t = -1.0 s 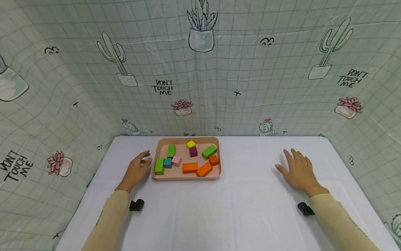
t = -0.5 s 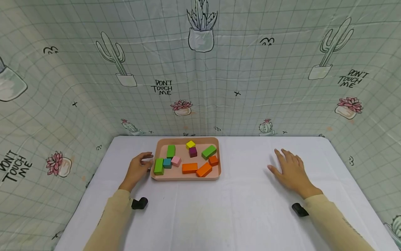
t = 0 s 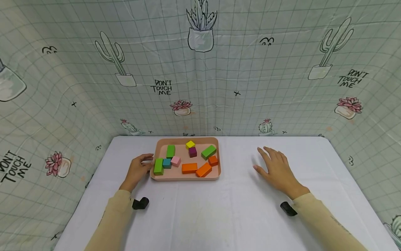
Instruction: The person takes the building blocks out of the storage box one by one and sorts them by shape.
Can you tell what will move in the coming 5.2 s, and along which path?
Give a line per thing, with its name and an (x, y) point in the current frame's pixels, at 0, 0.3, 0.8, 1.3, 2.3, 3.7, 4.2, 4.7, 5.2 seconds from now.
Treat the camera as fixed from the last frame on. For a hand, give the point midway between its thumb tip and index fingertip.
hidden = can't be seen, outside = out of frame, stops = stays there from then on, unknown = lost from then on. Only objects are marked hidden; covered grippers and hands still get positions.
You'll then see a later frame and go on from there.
green rectangular block: (209, 151) (209, 151) (209, 151) (209, 151) (209, 151) (207, 152) (206, 152) (210, 151) (225, 150)
right hand: (257, 157) (248, 158) (235, 160) (225, 157) (209, 151) (208, 152) (206, 151) (211, 150) (226, 149)

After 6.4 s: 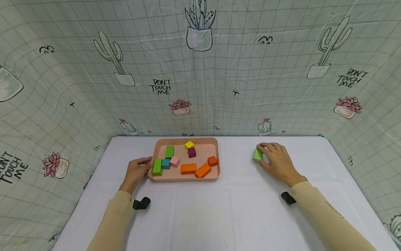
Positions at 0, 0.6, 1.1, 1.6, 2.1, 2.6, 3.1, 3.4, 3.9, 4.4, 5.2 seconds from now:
orange cube: (212, 161) (212, 161) (212, 161) (212, 161) (212, 161) (212, 161) (212, 161) (212, 161) (212, 161) (211, 160) (220, 152)
right hand: (258, 153) (257, 152) (257, 152) (244, 152) (229, 155) (221, 156) (214, 158) (213, 158) (213, 157) (212, 160) (221, 152)

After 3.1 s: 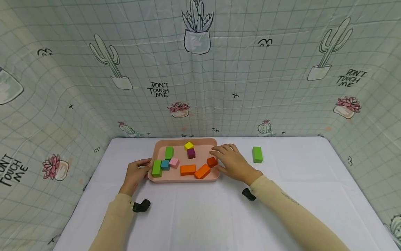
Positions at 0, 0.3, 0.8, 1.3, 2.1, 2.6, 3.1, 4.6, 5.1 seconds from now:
orange cube: (212, 162) (212, 162) (212, 162) (211, 162) (220, 154) (237, 153) (252, 162) (261, 176) (261, 176)
right hand: (213, 160) (212, 160) (212, 159) (212, 162) (220, 154) (238, 153) (253, 162) (261, 175) (256, 169)

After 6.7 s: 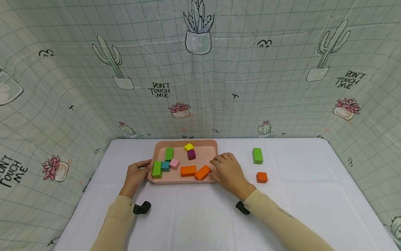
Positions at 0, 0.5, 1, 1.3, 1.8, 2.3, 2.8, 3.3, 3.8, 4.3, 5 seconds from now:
right hand: (212, 167) (208, 170) (204, 172) (204, 172) (205, 172) (207, 172) (206, 171) (204, 171) (204, 172) (205, 172) (207, 167)

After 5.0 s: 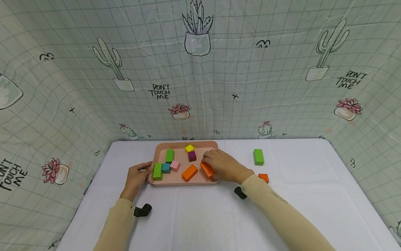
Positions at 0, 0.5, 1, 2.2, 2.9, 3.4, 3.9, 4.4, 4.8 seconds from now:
orange rectangular block: (207, 169) (222, 160) (248, 156) (273, 156) stops
right hand: (207, 169) (223, 160) (249, 156) (273, 156) (270, 156) (270, 156) (251, 153) (227, 158) (213, 163)

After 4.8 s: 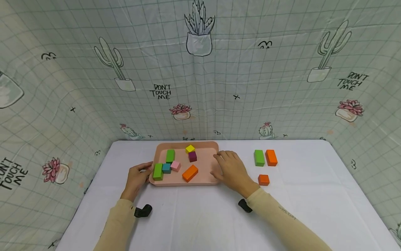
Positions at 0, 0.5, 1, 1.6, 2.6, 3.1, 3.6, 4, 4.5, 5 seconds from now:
orange rectangular block: (190, 173) (190, 173) (190, 173) (189, 173) (199, 169) (210, 165) (224, 159) (237, 154) (262, 152) (282, 153)
right hand: (214, 163) (201, 168) (193, 170) (190, 171) (199, 169) (211, 163) (224, 157) (238, 153) (264, 151) (283, 153)

